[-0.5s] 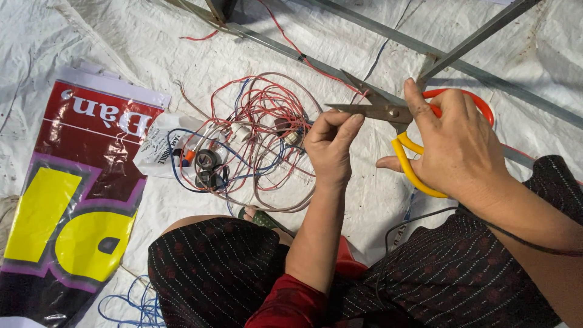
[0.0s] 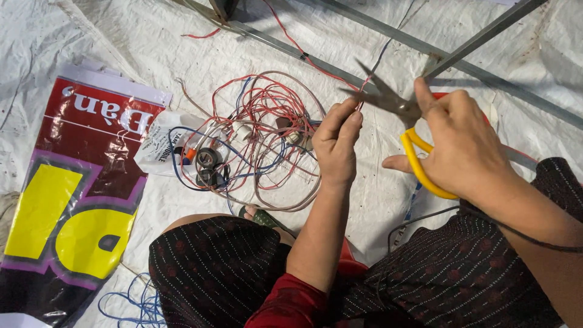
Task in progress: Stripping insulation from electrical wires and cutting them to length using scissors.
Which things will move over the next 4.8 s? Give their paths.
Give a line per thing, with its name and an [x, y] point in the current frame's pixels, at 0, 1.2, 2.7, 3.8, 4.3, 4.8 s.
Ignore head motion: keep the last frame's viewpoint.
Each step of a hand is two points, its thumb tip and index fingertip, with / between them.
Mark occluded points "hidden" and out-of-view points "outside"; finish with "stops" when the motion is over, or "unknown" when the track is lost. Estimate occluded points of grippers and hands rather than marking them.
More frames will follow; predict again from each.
scissors with red and yellow handles: [406, 109] [403, 107] [433, 73] [418, 86] [400, 97] [415, 96]
red electrical wire: [335, 77] [334, 76] [375, 84] [367, 86] [358, 83] [365, 81]
left hand: [356, 119]/[358, 102] [359, 119]/[366, 99] [392, 130]/[403, 118] [399, 125]/[402, 116] [401, 128]/[399, 120] [403, 128]/[403, 125]
right hand: [385, 161]/[423, 83] [391, 159]/[414, 79] [414, 114]/[416, 67] [411, 122]/[414, 77] [414, 129]/[411, 73] [412, 142]/[419, 76]

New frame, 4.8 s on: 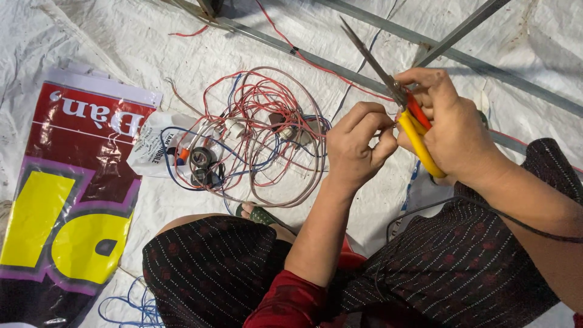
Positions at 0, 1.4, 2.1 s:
scissors with red and yellow handles: [401, 97] [394, 116] [390, 116]
red electrical wire: [351, 83] [320, 83] [317, 84]
left hand: [389, 129]/[389, 126] [348, 123]/[350, 105] [355, 128]/[352, 111]
right hand: [400, 143]/[404, 76] [390, 169]/[401, 94] [402, 144]/[400, 91]

